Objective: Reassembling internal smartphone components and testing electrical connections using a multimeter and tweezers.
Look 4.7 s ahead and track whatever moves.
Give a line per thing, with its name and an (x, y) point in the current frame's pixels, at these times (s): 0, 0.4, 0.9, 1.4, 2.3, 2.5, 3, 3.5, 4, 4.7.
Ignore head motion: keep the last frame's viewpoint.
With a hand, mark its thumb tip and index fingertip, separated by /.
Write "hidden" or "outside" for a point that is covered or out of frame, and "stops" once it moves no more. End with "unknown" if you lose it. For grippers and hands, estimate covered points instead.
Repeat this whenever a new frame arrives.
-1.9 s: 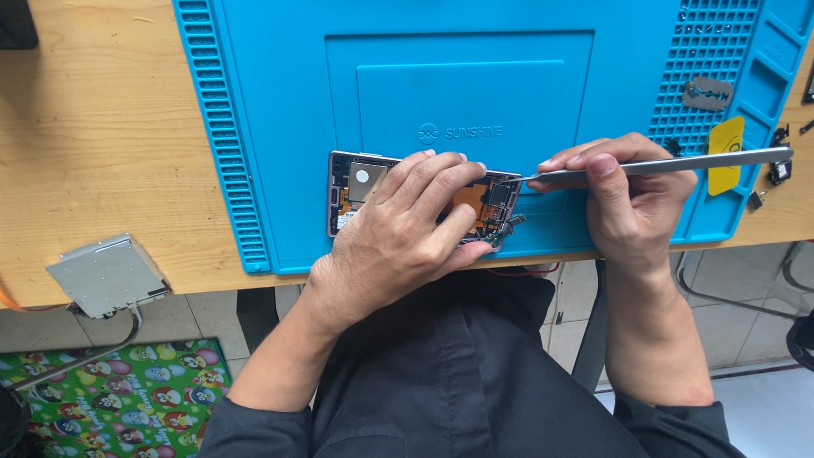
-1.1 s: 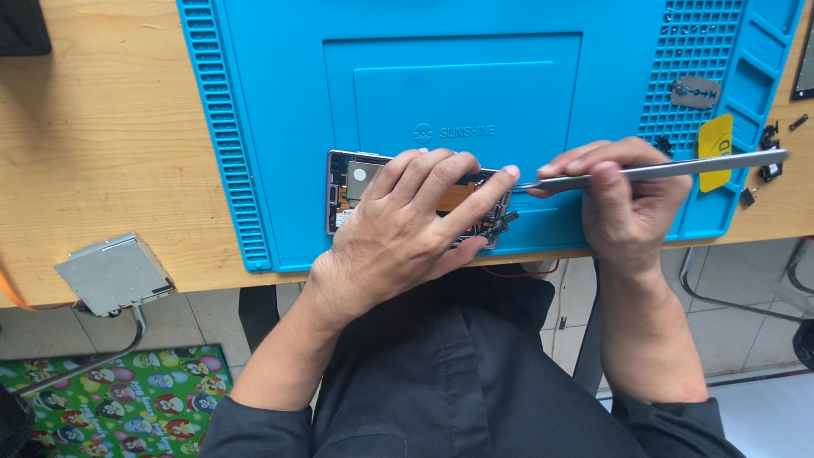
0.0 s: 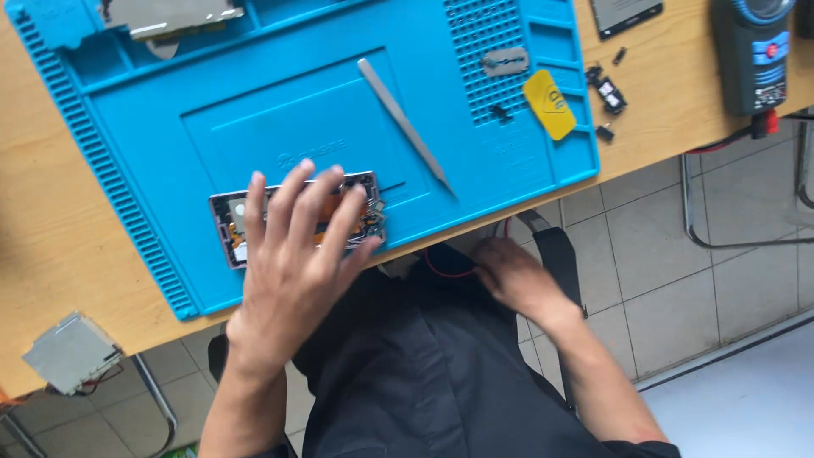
red multimeter probe: hidden hidden (456, 274) (544, 430) (449, 373) (428, 391) (441, 302) (347, 389) (319, 337) (299, 260)
black multimeter probe: hidden hidden hidden hidden (496, 313) (489, 322) (552, 285) (466, 303) (453, 281) (444, 196)
left hand: (379, 240)/(364, 201) (448, 235)/(459, 217) (441, 307)/(454, 287) (505, 410)/(525, 432) (372, 443)/outside (429, 340)/(429, 332) (430, 299)/(442, 289) (382, 359)/(392, 338) (354, 309)/(366, 281) (335, 238)/(336, 208)
right hand: (479, 269)/(476, 256) (483, 266)/(483, 260) (540, 264)/(538, 254) (466, 274)/(433, 256) (494, 325)/(485, 311) (476, 334)/(467, 328) (546, 326)/(539, 285) (492, 317)/(444, 283) (471, 286)/(422, 250) (392, 186)/(386, 181)

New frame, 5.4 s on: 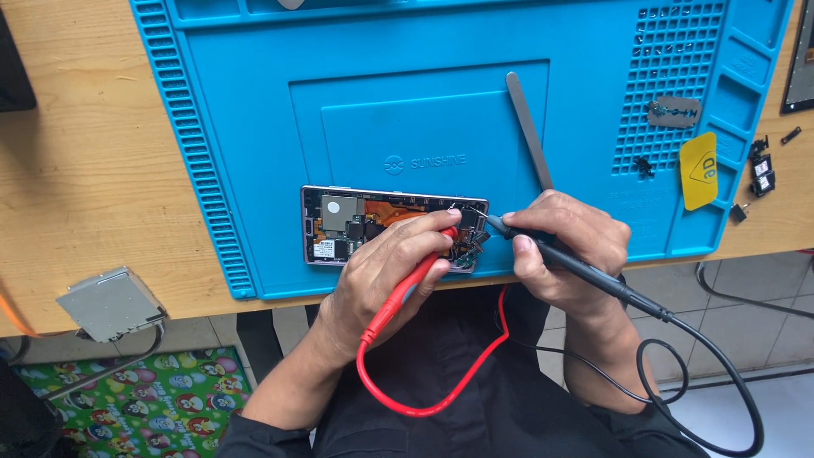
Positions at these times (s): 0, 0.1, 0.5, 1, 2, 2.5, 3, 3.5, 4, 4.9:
red multimeter probe: (404, 288) (410, 290) (407, 291) (404, 290) (418, 282) (425, 273) (427, 215) (439, 187) (444, 183) (451, 196)
left hand: (452, 267)/(458, 239) (452, 266)/(459, 239) (454, 267)/(461, 238) (452, 268)/(461, 238) (465, 262)/(472, 235) (470, 254)/(477, 227) (478, 227)/(487, 207) (475, 202)/(480, 186) (472, 204)/(473, 174) (476, 212)/(477, 192)

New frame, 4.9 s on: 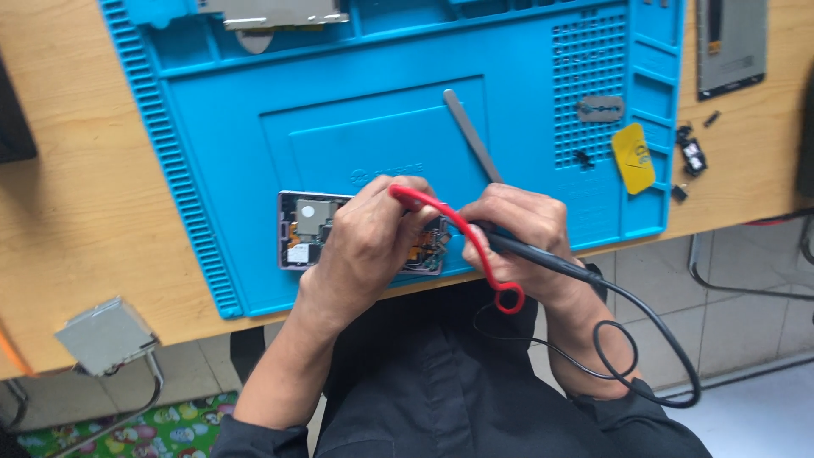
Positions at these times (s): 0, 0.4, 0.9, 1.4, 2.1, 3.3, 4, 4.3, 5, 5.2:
red multimeter probe: (410, 198) (403, 197) (407, 196) (402, 199) (494, 328) (699, 260) stops
black multimeter probe: (528, 251) (531, 256) (527, 253) (527, 255) (734, 272) (783, 241) stops
small black speaker module: (692, 153) (692, 153) (692, 153) (692, 153) (692, 153) (698, 150) (719, 145) (718, 143) (711, 142) (709, 142)
left hand: (434, 210)/(432, 192) (432, 208)/(430, 191) (435, 210)/(431, 186) (432, 210)/(433, 189) (537, 284)/(553, 259) (706, 226)/(718, 226) (702, 226)/(719, 223) stops
right hand: (459, 222)/(453, 223) (463, 223)/(452, 223) (465, 223)/(454, 223) (464, 223)/(453, 224) (710, 239)/(703, 207) (759, 202)/(738, 194) stops

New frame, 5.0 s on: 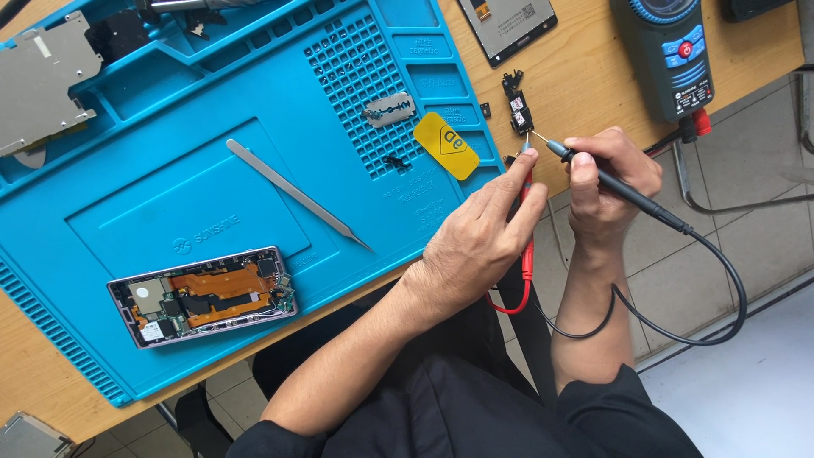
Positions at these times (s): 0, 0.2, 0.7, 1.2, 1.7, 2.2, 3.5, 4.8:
red multimeter probe: (528, 229) (528, 229) (528, 229) (527, 229) (528, 228) (528, 229) (521, 235) (499, 229)
left hand: (521, 194)/(538, 186) (519, 194)/(537, 185) (519, 193)/(537, 185) (519, 193)/(537, 185) (520, 194)/(537, 184) (519, 194)/(537, 184) (529, 210)/(549, 188) (508, 202)/(519, 168)

